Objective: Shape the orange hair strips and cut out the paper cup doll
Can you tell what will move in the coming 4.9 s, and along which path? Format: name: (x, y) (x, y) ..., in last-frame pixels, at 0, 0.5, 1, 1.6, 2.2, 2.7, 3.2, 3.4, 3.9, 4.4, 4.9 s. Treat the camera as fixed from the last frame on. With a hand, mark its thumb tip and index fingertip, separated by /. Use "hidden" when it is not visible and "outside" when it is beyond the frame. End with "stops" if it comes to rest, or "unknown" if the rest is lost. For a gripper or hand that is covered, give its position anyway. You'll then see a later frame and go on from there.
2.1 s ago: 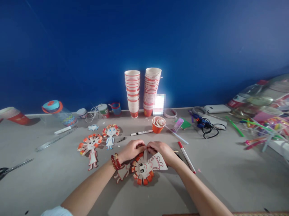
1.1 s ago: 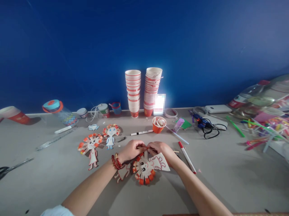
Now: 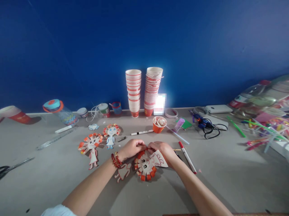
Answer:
left hand: (147, 147)/(147, 150) (145, 150)/(147, 151) (146, 149)/(147, 151) (146, 152)/(146, 153) (146, 151)/(145, 152) (146, 144)/(148, 147) (147, 151)/(147, 151) (148, 150)/(146, 151) (149, 154)/(149, 152) (149, 156)/(149, 155) (149, 157)/(150, 155)
right hand: (151, 149)/(150, 152) (151, 151)/(150, 153) (151, 153)/(150, 152) (150, 155)/(150, 155) (148, 152)/(149, 157) (153, 147)/(146, 141) (153, 146)/(149, 145) (155, 147)/(153, 148) (150, 153)/(144, 146) (152, 153)/(151, 149) (152, 155)/(152, 150)

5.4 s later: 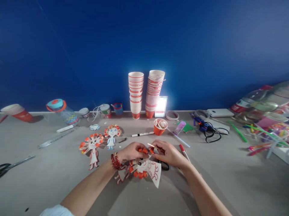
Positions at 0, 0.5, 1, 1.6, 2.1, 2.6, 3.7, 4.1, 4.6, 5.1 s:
paper cup doll with orange hair and uncut body: (145, 165) (145, 163) (146, 163) (145, 161) (145, 162) (146, 163) (143, 158) (146, 152) (148, 161) (148, 163)
black-handled scissors: (164, 166) (164, 166) (164, 166) (164, 166) (164, 166) (164, 166) (163, 147) (154, 144) (154, 144) (158, 144)
left hand: (150, 157)/(150, 155) (148, 155)/(149, 153) (148, 152)/(147, 153) (146, 151)/(147, 152) (145, 152)/(147, 151) (146, 152)/(147, 152) (145, 147)/(143, 148) (140, 144)/(143, 142) (144, 150)/(148, 150) (141, 134)/(150, 145)
right hand: (153, 155)/(152, 151) (155, 154)/(151, 147) (152, 150)/(150, 145) (155, 144)/(153, 143) (151, 150)/(148, 148) (150, 149)/(148, 145) (166, 150)/(166, 150) (155, 147)/(159, 144) (156, 149)/(156, 140) (155, 144)/(158, 138)

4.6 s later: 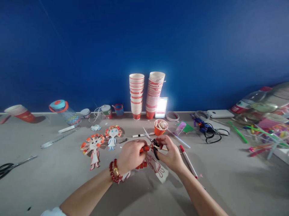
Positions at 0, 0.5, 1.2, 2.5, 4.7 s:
paper cup doll with orange hair and uncut body: (149, 161) (149, 163) (145, 145) hidden (136, 168)
black-handled scissors: (154, 145) (159, 144) (161, 142) (156, 148) (161, 165)
left hand: (144, 151)/(148, 151) (141, 134)/(150, 145) (139, 143)/(144, 138) unknown
right hand: (156, 149)/(157, 141) (155, 144)/(158, 139) (157, 142)/(161, 135) (152, 148)/(155, 142) (162, 172)/(161, 165)

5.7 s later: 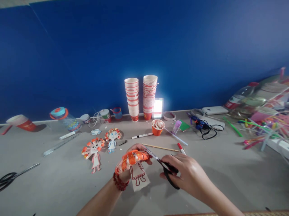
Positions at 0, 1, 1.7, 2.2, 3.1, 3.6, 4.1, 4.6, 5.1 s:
paper cup doll with orange hair and uncut body: (135, 165) (133, 163) (135, 150) (136, 147) (138, 160) (130, 195) (131, 179) (145, 166) (146, 166)
left hand: (142, 159)/(144, 151) (138, 155)/(146, 157) (146, 148)/(150, 148) (145, 148)/(148, 148) (129, 144)/(139, 148) (142, 149)/(143, 147) (127, 138)/(132, 141) (145, 151)/(146, 147) (148, 149)/(150, 150)
right hand: (164, 171)/(163, 163) (162, 172)/(162, 163) (167, 165)/(166, 163) (148, 154)/(147, 150) (150, 151)/(145, 146) (145, 154)/(142, 153) (136, 160)/(138, 161) (159, 141)/(158, 149) (150, 152)/(148, 150)

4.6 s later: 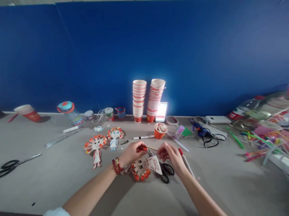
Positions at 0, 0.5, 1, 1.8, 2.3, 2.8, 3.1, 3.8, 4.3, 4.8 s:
paper cup doll with orange hair and uncut body: (145, 167) (146, 168) (147, 174) (144, 177) (144, 176) (145, 175) (144, 172) (149, 170) (149, 168) (152, 166)
left hand: (147, 152)/(147, 148) (150, 151)/(152, 152) (148, 148)/(151, 151) (149, 146)/(151, 153) (149, 147)/(152, 151) (149, 147)/(150, 151) (149, 148)/(146, 153) (150, 149)/(146, 152) (149, 149)/(147, 153) (149, 152)/(146, 152)
right hand: (161, 144)/(159, 152) (151, 154)/(149, 152) (150, 150)/(148, 149) (150, 151)/(149, 154) (150, 150)/(147, 150) (150, 150)/(148, 151) (151, 152)/(149, 153) (150, 151)/(149, 151) (149, 150)/(150, 152) (149, 149)/(151, 153)

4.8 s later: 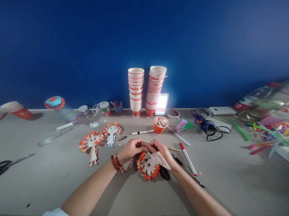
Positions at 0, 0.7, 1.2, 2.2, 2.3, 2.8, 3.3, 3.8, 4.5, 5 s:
paper cup doll with orange hair and uncut body: (151, 164) (150, 162) (150, 162) (145, 160) (144, 160) (146, 158) (149, 146) (143, 141) (145, 147) (147, 147)
left hand: (149, 149)/(145, 149) (149, 149)/(146, 150) (149, 150)/(146, 150) (148, 148)/(150, 147) (148, 148)/(150, 147) (146, 146)/(146, 148) (129, 132)/(139, 130) (143, 140)/(142, 138) (147, 149)/(149, 144) (149, 145)/(147, 143)
right hand: (149, 146)/(151, 150) (149, 148)/(149, 149) (148, 149)/(149, 151) (157, 146)/(151, 141) (158, 150)/(151, 139) (154, 156)/(150, 142) (157, 146)/(154, 142) (154, 147)/(152, 142) (153, 151)/(150, 150) (151, 150)/(151, 151)

